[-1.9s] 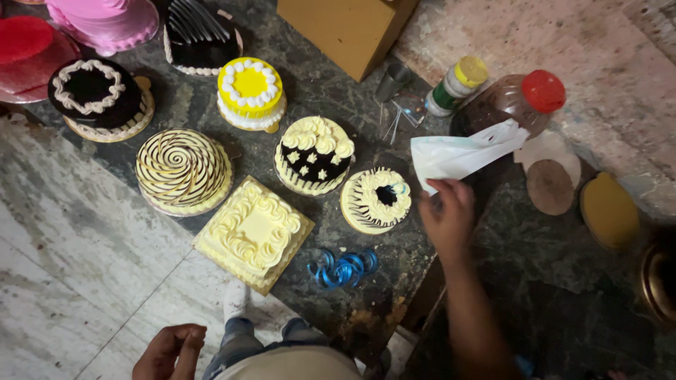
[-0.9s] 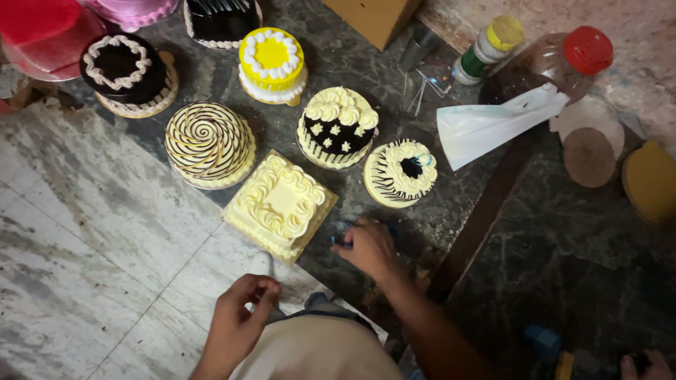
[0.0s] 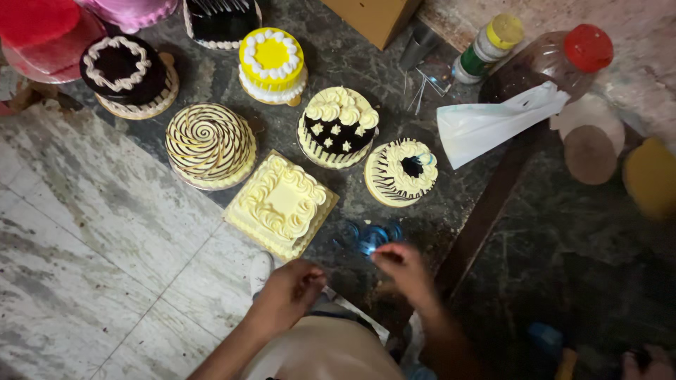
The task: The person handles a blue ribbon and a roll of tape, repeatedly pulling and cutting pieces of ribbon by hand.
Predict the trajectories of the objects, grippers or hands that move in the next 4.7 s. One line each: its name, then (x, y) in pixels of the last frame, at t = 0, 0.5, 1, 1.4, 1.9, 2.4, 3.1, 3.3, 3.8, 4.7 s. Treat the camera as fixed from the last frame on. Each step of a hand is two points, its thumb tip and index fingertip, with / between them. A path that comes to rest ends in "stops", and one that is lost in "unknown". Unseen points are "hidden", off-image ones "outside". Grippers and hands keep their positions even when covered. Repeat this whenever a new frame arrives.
small blue ribbon curl: (372, 248) (400, 258) (395, 263) (395, 259) (398, 262) (409, 237) (419, 156) (418, 154) (418, 156) (427, 170)
left hand: (321, 280)/(319, 275) (385, 250)/(388, 255) (384, 259)/(390, 259) (387, 271)/(394, 260) (386, 266)/(394, 264) (373, 258)/(378, 252) (262, 272)/(269, 269) (264, 273)/(269, 269) (270, 276)/(274, 271) (299, 277)/(302, 276)
right hand: (374, 260)/(378, 253) (405, 271)/(402, 264) (395, 275)/(397, 271) (399, 265)/(409, 262) (402, 270)/(397, 257) (416, 245)/(418, 237) (423, 169)/(430, 170) (423, 171)/(429, 171) (423, 173)/(427, 175) (477, 286)/(494, 257)

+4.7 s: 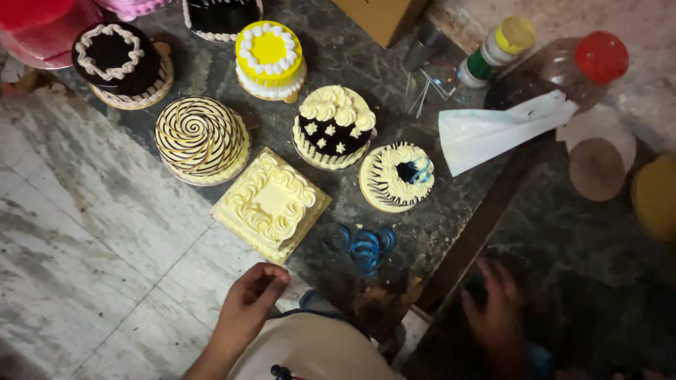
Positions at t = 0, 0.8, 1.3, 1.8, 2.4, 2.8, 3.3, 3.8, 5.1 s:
short blue ribbon piece: hidden hidden hidden hidden hidden hidden (300, 231) (386, 159) (370, 138)
blue ribbon strip: hidden (345, 226) (370, 243) (339, 258) (332, 296) (324, 289) (275, 243) (192, 217) (208, 207)
left hand: (282, 279)/(285, 278) (276, 287)/(271, 280) (358, 242)/(363, 248) (350, 250)/(343, 253) (342, 296)/(351, 287) (338, 278)/(346, 283) (282, 226)/(294, 231) (206, 197)/(217, 200) (204, 183)/(212, 189)
right hand: (463, 294)/(481, 265) (350, 240)/(352, 235) (379, 261)/(374, 254) (389, 278)/(384, 271) (357, 287)/(362, 281) (352, 281)/(361, 268) (300, 246)/(305, 239) (380, 152)/(385, 150) (307, 205)/(314, 194)

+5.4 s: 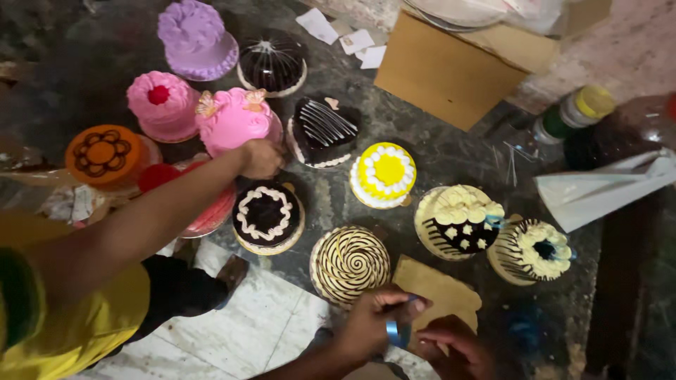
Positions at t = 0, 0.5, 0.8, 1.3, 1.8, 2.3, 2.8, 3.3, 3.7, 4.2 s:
blue ribbon strip: (395, 329) (420, 323) (435, 342) (420, 338) (430, 329) (433, 330) (471, 266) (465, 224) stops
left hand: (419, 305)/(426, 307) (416, 318)/(422, 324) (412, 319)/(406, 327) (417, 328)/(425, 334) (417, 337)/(423, 330) (416, 335)/(424, 330) (406, 325)/(411, 317) (377, 317)/(379, 314) (376, 316)/(378, 311) (395, 323)/(397, 317)
right hand: (421, 347)/(422, 334) (411, 351)/(429, 336) (441, 355)/(443, 350) (428, 350)/(435, 346) (434, 346)/(446, 341) (437, 349)/(446, 328) (474, 276)/(477, 274) (466, 224)/(470, 225) (463, 240)/(480, 237) (554, 342)/(555, 339)

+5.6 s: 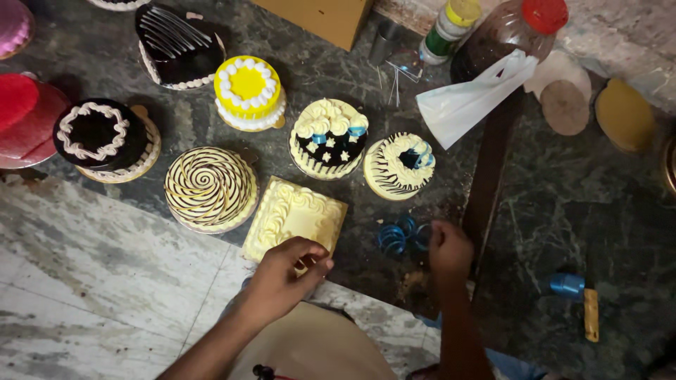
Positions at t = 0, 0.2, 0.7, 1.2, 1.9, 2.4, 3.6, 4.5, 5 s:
blue ribbon loop: (424, 234) (404, 250) (294, 272) (237, 256) (199, 252) (205, 253) (220, 173) (234, 175) (240, 178)
left hand: (327, 265)/(322, 254) (346, 278)/(343, 248) (276, 252)/(284, 250) (231, 261)/(244, 254) (208, 252)/(210, 248) (212, 252)/(211, 249) (136, 256)/(138, 258) (132, 259)/(139, 264) (130, 257)/(134, 261)
right hand: (436, 224)/(436, 221) (412, 243)/(409, 237) (326, 298)/(309, 292) (237, 265)/(245, 257) (206, 275)/(212, 267) (206, 279)/(213, 272) (223, 183)/(224, 177) (237, 178)/(240, 171) (242, 180)/(246, 174)

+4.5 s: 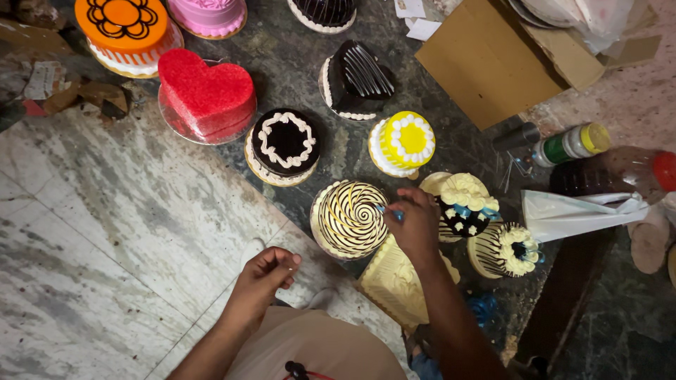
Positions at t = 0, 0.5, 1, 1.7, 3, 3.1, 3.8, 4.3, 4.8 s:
blue ribbon loop: (389, 211) (390, 214) (396, 218) (397, 221) (409, 211) stops
blue ribbon loop: hidden hidden hidden hidden hidden hidden (483, 330) (429, 284) (399, 293)
left hand: (295, 262)/(294, 266) (294, 259)/(291, 262) (293, 255)/(292, 255) (299, 248)/(301, 249) (332, 276)/(331, 278) (335, 283)/(334, 284) (473, 322)/(462, 327) (403, 288)/(409, 291) (390, 287)/(396, 283)
right hand: (387, 213)/(392, 208) (388, 216)/(393, 212) (388, 218)/(392, 213) (390, 221)/(394, 217) (492, 312)/(496, 314) (502, 312)/(503, 312) (486, 312)/(489, 307) (430, 318)/(436, 300) (402, 309)/(415, 291)

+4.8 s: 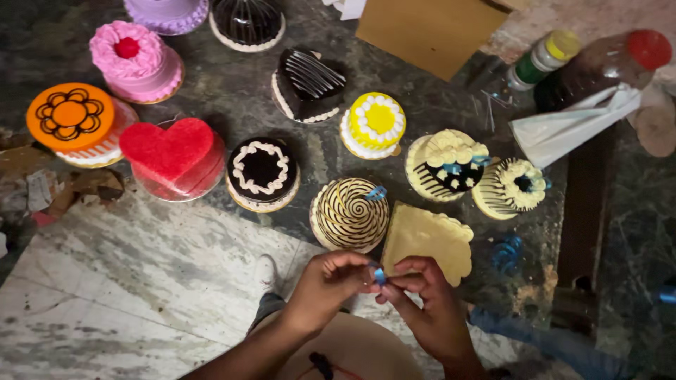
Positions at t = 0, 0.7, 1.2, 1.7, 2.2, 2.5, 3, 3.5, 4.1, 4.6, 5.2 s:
blue ribbon loop: (379, 275) (377, 267) (378, 267) (378, 270) (385, 273) (381, 278) (373, 221) (370, 220) (373, 212) stops
left hand: (366, 274)/(373, 268) (370, 277)/(376, 267) (373, 275)/(378, 269) (371, 273)/(376, 268) (375, 277)/(379, 269) (368, 280)/(370, 277) (286, 275)/(291, 270) (282, 277)/(290, 270) (280, 282)/(284, 270) (283, 279)/(286, 273) (294, 293)/(296, 282)
right hand: (387, 290)/(397, 269) (379, 283)/(397, 269) (381, 284)/(399, 273) (383, 290)/(399, 273) (392, 288)/(396, 278) (392, 283)/(395, 276) (373, 231)/(373, 224) (370, 230)/(369, 224) (499, 250)/(508, 240) (509, 257)/(518, 260) (514, 252)/(520, 254)

